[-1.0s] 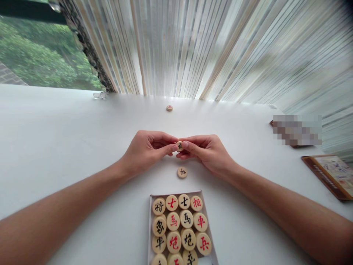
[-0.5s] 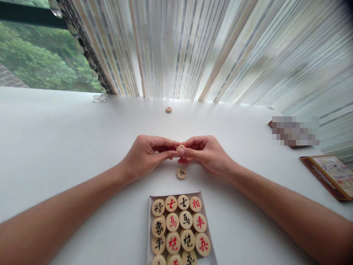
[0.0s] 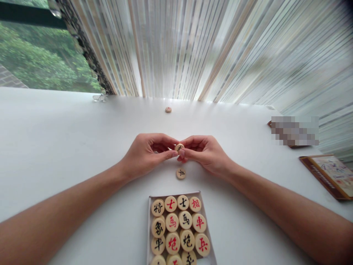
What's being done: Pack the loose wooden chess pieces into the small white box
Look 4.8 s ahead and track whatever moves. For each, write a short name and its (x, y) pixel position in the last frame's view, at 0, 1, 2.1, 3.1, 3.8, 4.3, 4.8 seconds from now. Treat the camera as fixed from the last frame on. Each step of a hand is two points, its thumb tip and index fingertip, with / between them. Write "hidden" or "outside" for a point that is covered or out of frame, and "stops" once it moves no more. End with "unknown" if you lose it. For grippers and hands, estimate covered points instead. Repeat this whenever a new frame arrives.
right hand: (178, 157)/(177, 149) (179, 156)/(177, 141) (176, 155)/(178, 151) (178, 155)/(177, 145) (179, 149)/(175, 155) (174, 159)/(180, 162) (177, 153)/(181, 161)

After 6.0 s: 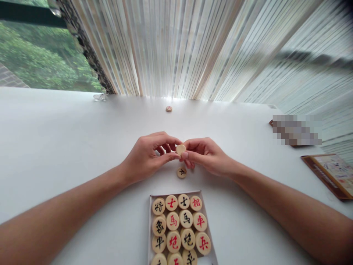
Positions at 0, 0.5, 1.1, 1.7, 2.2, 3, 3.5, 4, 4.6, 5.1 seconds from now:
round wooden chess piece with black character: (181, 149) (179, 149) (179, 154) (193, 158) (208, 257) outside hidden hidden hidden hidden
left hand: (182, 156)/(182, 147) (179, 151)/(178, 148) (171, 149)/(178, 147) (165, 143)/(172, 137) (167, 144)/(173, 138) (167, 145)/(174, 139) (167, 144)/(173, 139) (165, 138)/(169, 133) (173, 147)/(176, 147) (170, 153)/(175, 153)
right hand: (179, 159)/(181, 161) (179, 159)/(174, 146) (178, 166)/(178, 151) (193, 167)/(191, 155) outside/(203, 246) outside outside (176, 145)/(177, 143) (176, 150)/(176, 153) (189, 132)/(190, 143)

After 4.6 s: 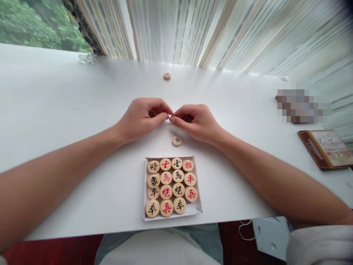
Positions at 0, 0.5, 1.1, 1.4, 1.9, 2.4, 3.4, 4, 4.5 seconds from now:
round wooden chess piece with black character: (177, 141) (177, 141) (177, 141) (177, 141) (173, 131) (166, 113) (172, 116) stops
left hand: (168, 116)/(171, 116) (164, 122)/(170, 122) (163, 135)/(178, 131) (170, 144)/(180, 135) (176, 137)/(176, 130) (175, 123)/(163, 115) (172, 119)/(174, 114) (173, 118)/(176, 112) (174, 124)/(178, 113)
right hand: (171, 119)/(172, 123) (185, 100)/(186, 113) (182, 103)/(184, 115) (180, 104)/(181, 116) (178, 105)/(180, 118) (167, 119)/(169, 125) (169, 118)/(171, 119) (168, 126)/(173, 117) (169, 121)/(172, 120)

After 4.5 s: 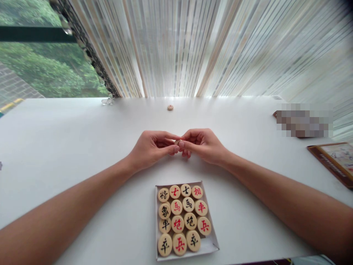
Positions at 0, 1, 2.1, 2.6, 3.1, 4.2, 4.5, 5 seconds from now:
left hand: (181, 151)/(184, 140) (183, 146)/(183, 138) (184, 148)/(183, 141) (184, 147)/(183, 140) (182, 144)/(182, 141) (183, 147)/(184, 135) (184, 151)/(186, 137) (181, 147)/(182, 135)

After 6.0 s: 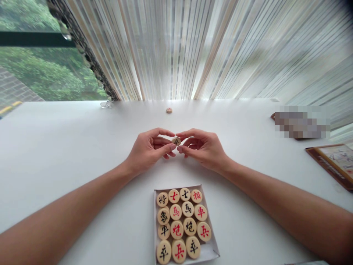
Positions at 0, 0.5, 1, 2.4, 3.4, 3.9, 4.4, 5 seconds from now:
round wooden chess piece with black character: (176, 141) (177, 141) (177, 141) (180, 150) (180, 148) (180, 148) (178, 148) (185, 156)
left hand: (179, 147)/(175, 137) (179, 147)/(177, 137) (179, 149)/(179, 140) (180, 154)/(183, 147) (181, 157)/(184, 145) (182, 156)/(182, 144) (175, 151)/(178, 149) (171, 152)/(179, 150)
right hand: (177, 153)/(175, 137) (176, 151)/(175, 139) (176, 144)/(177, 151) (174, 154)/(186, 161) (181, 149)/(185, 160) (180, 150)/(184, 159) (179, 149)/(177, 147) (182, 166)/(184, 155)

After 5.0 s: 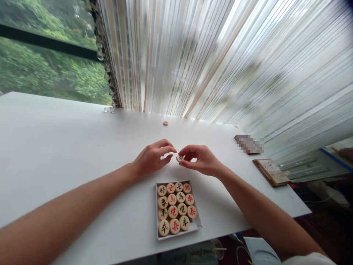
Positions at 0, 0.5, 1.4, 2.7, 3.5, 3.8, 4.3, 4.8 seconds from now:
round wooden chess piece with black character: (180, 158) (202, 208) (194, 221) stops
round wooden chess piece with red character: (165, 124) (165, 124) (165, 124) (165, 124) (165, 124) (165, 124) (163, 127) (168, 146)
left hand: (171, 153)/(176, 153) (170, 154)/(175, 155) (170, 154)/(175, 156) (170, 154)/(175, 156) (166, 150)/(172, 150) (163, 147)/(169, 146) (164, 146)/(169, 146) (172, 146)/(170, 143)
right hand: (179, 164)/(179, 157) (202, 217)/(203, 206) (200, 228)/(196, 227) (202, 233)/(196, 228) (200, 186)/(193, 187) (172, 138)/(173, 132) (162, 126)/(164, 126) (168, 148)/(166, 146)

